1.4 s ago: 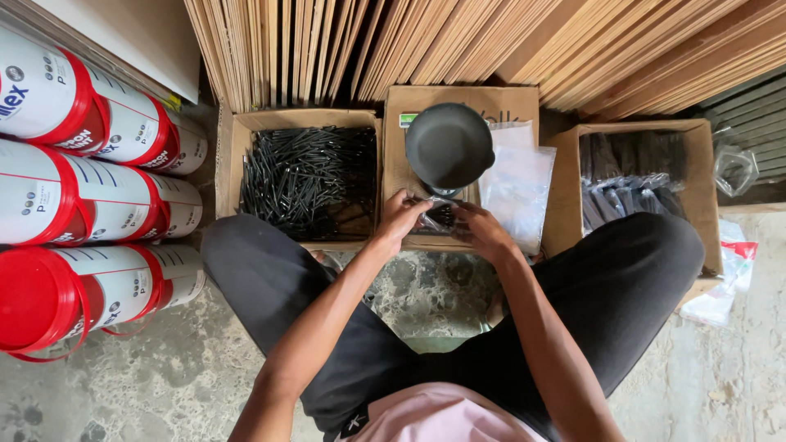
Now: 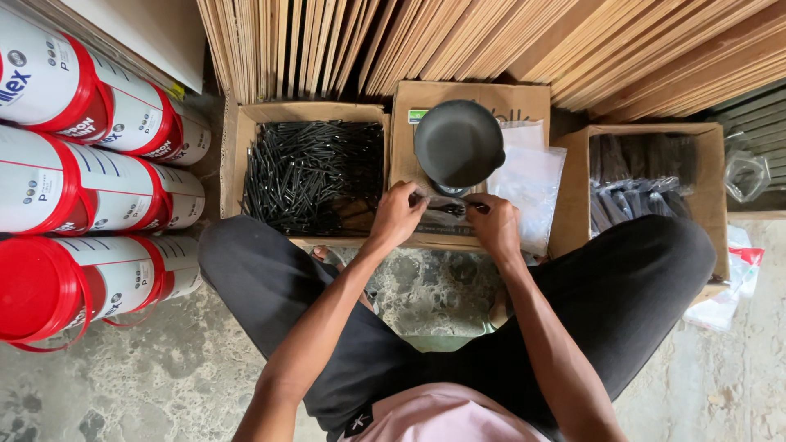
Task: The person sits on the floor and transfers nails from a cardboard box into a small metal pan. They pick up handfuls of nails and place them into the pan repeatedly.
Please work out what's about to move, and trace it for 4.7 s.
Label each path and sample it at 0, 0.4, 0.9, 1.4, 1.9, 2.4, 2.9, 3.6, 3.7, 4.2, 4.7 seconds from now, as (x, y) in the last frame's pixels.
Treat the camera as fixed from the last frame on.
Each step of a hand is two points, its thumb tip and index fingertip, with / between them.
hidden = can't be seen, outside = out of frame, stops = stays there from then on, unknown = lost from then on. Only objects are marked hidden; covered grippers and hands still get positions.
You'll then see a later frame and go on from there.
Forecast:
clear plastic bag of black nails: (446, 210) (445, 211) (447, 209) (451, 210) (444, 209) (470, 218) (463, 212) (456, 211) (452, 210) (459, 211) (471, 214)
left hand: (428, 199)/(425, 193) (425, 202)/(421, 192) (441, 195)/(431, 185) (441, 203)/(441, 205) (429, 191)/(428, 186) (457, 213)/(460, 209) (447, 194)/(449, 192) (443, 196)/(439, 195) (439, 197)/(437, 195) (448, 197)/(444, 195) (460, 206)/(459, 203)
right hand: (469, 208)/(465, 199) (462, 209)/(461, 198) (457, 198)/(456, 196) (447, 196)/(450, 190) (460, 200)/(461, 191) (497, 210)/(490, 204) (480, 190)/(488, 193) (471, 199)/(463, 193) (468, 200)/(459, 193) (472, 195)/(471, 194) (482, 198)/(479, 199)

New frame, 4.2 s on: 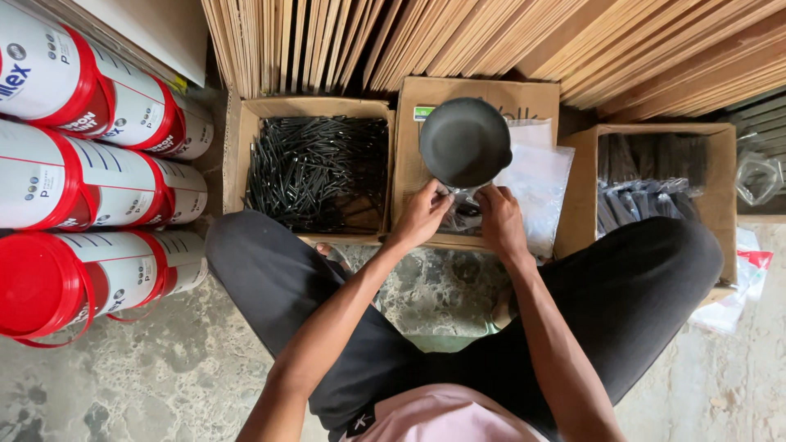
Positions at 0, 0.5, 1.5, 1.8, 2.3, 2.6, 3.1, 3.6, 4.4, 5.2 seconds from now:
clear plastic bag of black nails: (464, 211) (476, 214) (470, 213) (458, 206) (441, 204) (443, 205) (446, 211) (440, 213) (444, 212) (447, 220)
left hand: (454, 197)/(450, 195) (466, 206)/(465, 202) (445, 212)/(452, 207) (423, 204)/(423, 186) (416, 190)/(413, 185) (412, 188)/(413, 184) (419, 196)/(419, 197) (408, 211)/(406, 204) (409, 205)/(410, 202) (420, 224)/(424, 215)
right hand: (478, 195)/(477, 194) (488, 197)/(485, 198) (489, 198)/(486, 194) (498, 203)/(499, 194) (464, 202)/(469, 214) (474, 202)/(478, 213) (476, 208)/(477, 217) (475, 210)/(472, 217) (481, 200)/(479, 213) (473, 216)/(477, 223)

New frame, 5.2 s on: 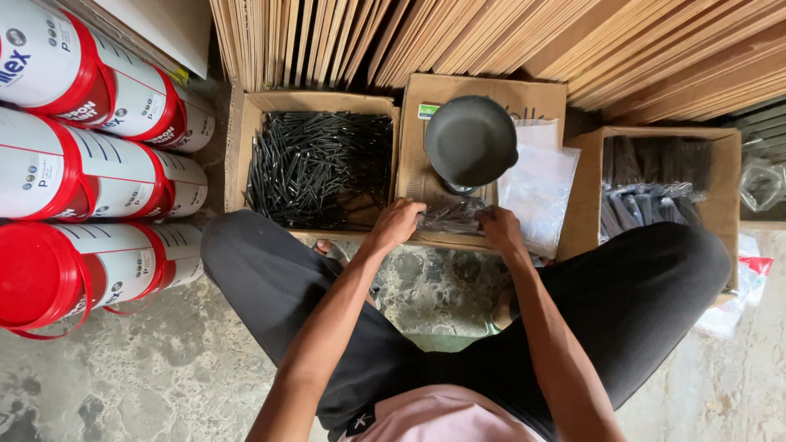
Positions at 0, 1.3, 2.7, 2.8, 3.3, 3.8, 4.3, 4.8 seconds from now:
clear plastic bag of black nails: (451, 217) (441, 221) (442, 232) (447, 230) (454, 217) (451, 213) stops
left hand: (423, 220)/(427, 211) (434, 217)/(435, 219) (432, 249)/(436, 226) (451, 249)/(443, 224) (453, 232)/(449, 211) (460, 225)/(453, 200) (469, 226)/(463, 198) (462, 213)/(468, 201)
right hand: (477, 213)/(481, 220) (454, 227)/(451, 224) (437, 248)/(451, 228) (437, 247)/(454, 230) (457, 222)/(464, 212) (457, 207)/(459, 201) (465, 206)/(463, 203) (466, 207)/(461, 200)

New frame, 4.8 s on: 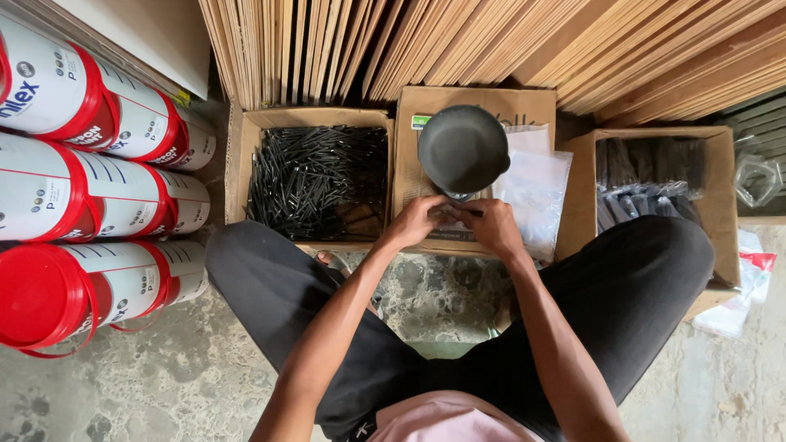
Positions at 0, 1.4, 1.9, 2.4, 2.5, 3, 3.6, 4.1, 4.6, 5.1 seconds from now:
left hand: (457, 219)/(461, 207) (450, 208)/(458, 202) (449, 206)/(457, 203) (446, 195)/(448, 193) (451, 197)/(449, 193) (448, 213)/(453, 195) (438, 208)/(450, 199) (442, 208)/(455, 205) (444, 210)/(448, 193) (445, 200)/(453, 200)

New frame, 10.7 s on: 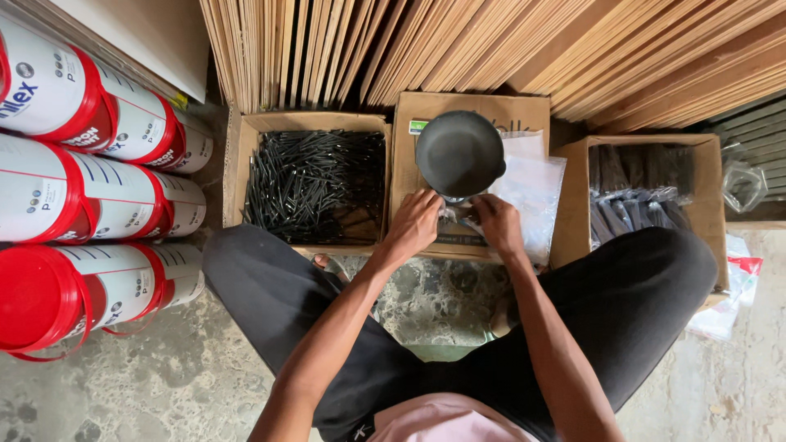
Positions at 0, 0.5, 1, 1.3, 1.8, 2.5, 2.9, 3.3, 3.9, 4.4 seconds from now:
clear plastic bag of black nails: (454, 216) (448, 216) (449, 224) (451, 224) (449, 228) (452, 232) (450, 229) (449, 227) (460, 228) (518, 225)
left hand: (436, 212)/(439, 212) (435, 210)/(441, 207) (434, 217)/(452, 202) (435, 217)/(450, 207) (442, 218)/(453, 212) (436, 243)/(455, 216) (433, 228)/(456, 208) (436, 218)/(454, 203) (459, 227)/(460, 221) (520, 208)/(522, 213)
right hand: (471, 199)/(468, 200) (471, 226)/(480, 221) (456, 235)/(458, 208) (458, 234)/(459, 211) (455, 234)/(460, 213) (459, 236)/(460, 219) (458, 232)/(461, 216) (470, 224)/(479, 219) (465, 233)/(463, 222) (465, 240)/(477, 223)

